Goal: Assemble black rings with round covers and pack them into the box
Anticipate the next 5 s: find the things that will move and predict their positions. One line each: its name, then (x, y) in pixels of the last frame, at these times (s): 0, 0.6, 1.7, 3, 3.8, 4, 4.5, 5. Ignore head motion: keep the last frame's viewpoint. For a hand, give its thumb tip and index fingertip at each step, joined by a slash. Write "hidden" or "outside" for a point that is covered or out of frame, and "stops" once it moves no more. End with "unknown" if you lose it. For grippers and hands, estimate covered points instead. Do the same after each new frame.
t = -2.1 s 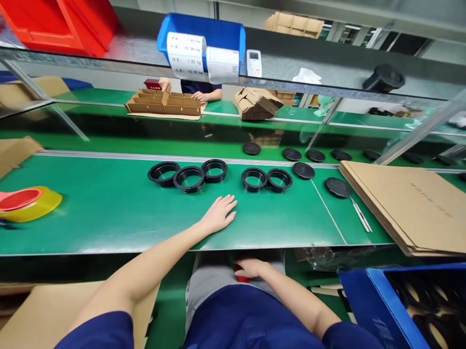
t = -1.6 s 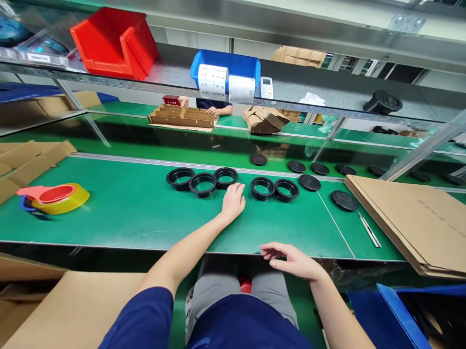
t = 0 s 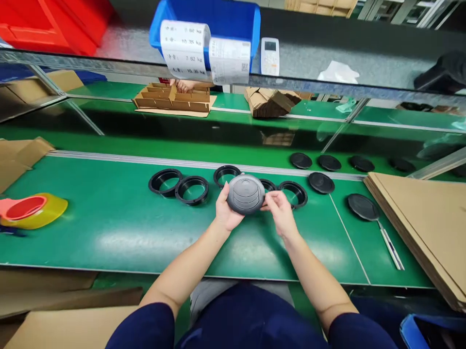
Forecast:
round black vent cover: (246, 194) (260, 217) (262, 215) (298, 202) (302, 200) stops
round black vent cover: (301, 161) (301, 161) (301, 161) (301, 161) (275, 163) (254, 200) (265, 216) (262, 215)
left hand: (229, 182)/(245, 178) (250, 198)/(266, 195) (246, 197)/(268, 199) (282, 219)/(284, 223) (254, 194)/(257, 190) (236, 187)/(248, 181) (248, 194)/(266, 195) (244, 192)/(268, 198)
right hand: (265, 197)/(266, 199) (277, 217)/(267, 209) (281, 234)/(271, 208) (292, 192)/(297, 179) (281, 166)/(288, 174) (272, 205)/(272, 212) (273, 214)/(264, 208) (288, 214)/(268, 205)

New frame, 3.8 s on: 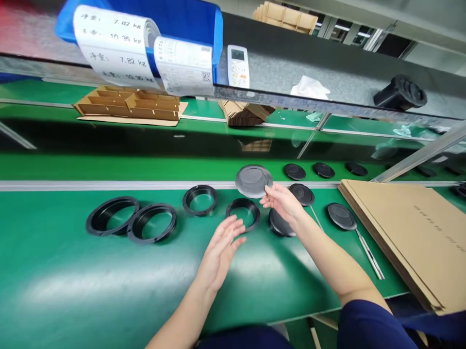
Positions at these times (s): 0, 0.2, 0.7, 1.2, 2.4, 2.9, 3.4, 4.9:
round black vent cover: (254, 181) (233, 235) (248, 254) (244, 256) (245, 223) stops
round black vent cover: (294, 172) (294, 172) (294, 172) (294, 172) (294, 172) (284, 168) hidden (183, 266)
left hand: (232, 229)/(235, 219) (208, 224)/(224, 210) (225, 226)/(247, 222) (220, 223)/(249, 226) (205, 226)/(213, 222) (251, 249)/(252, 226) (226, 228)/(221, 217) (183, 230)/(200, 216)
right hand: (261, 186)/(270, 194) (253, 239)/(255, 244) (256, 251)/(245, 239) (273, 255)/(250, 239) (230, 208)/(237, 184) (276, 161)/(280, 161) unknown

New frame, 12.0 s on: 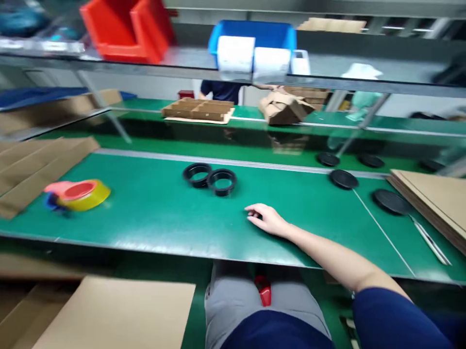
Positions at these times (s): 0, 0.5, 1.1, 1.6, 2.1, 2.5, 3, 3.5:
black plastic ring: (222, 181) (222, 181) (231, 182) (250, 191) stops
round black vent cover: (328, 159) (328, 159) (324, 152) (301, 186) (301, 192) (303, 192) (303, 196) (252, 184)
right hand: (246, 214)/(242, 209) (283, 160)/(282, 157) (322, 155)/(317, 156) (302, 198)/(296, 193) (307, 196)/(293, 191) (320, 189)/(301, 186) (294, 218)/(297, 184) (248, 208)/(247, 175)

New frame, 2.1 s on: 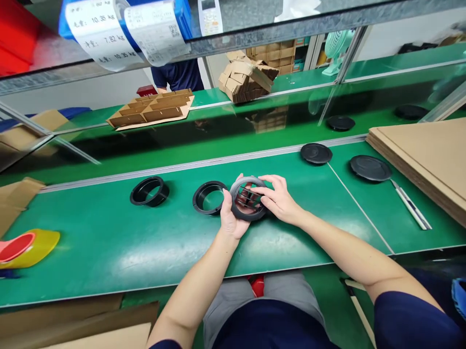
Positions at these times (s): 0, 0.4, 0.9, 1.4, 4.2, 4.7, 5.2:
round black vent cover: (249, 199) (249, 199) (250, 204) (201, 197) hidden hidden hidden
round black vent cover: (316, 153) (316, 153) (316, 153) (316, 153) (316, 153) (316, 153) (289, 157)
left hand: (226, 186)/(241, 177) (220, 187)/(242, 177) (228, 190)/(247, 180) (138, 214)/(136, 208) unknown
right hand: (261, 199)/(251, 192) (272, 190)/(256, 187) (250, 228)/(247, 188) (206, 222)/(199, 185) (233, 205)/(234, 211) (275, 163)/(273, 161) (290, 153)/(295, 154)

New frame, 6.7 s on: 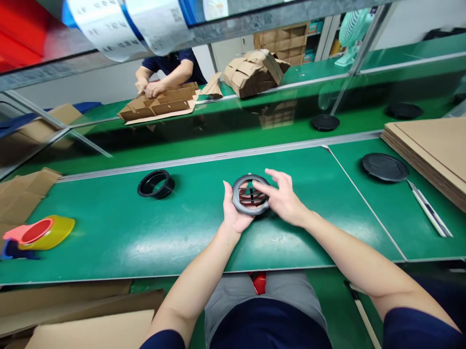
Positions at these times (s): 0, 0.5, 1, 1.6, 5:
black plastic ring: (156, 184) (156, 184) (157, 190) (265, 194) hidden
round black vent cover: (251, 195) (262, 209) (267, 195) (279, 185) hidden
left hand: (229, 182)/(253, 178) (246, 190)/(268, 188) (146, 185)/(142, 189) (257, 187)/(260, 190) outside
right hand: (270, 204)/(256, 188) (259, 225)/(256, 187) (261, 207)/(266, 175) (271, 203)/(277, 167) (241, 206)/(240, 204)

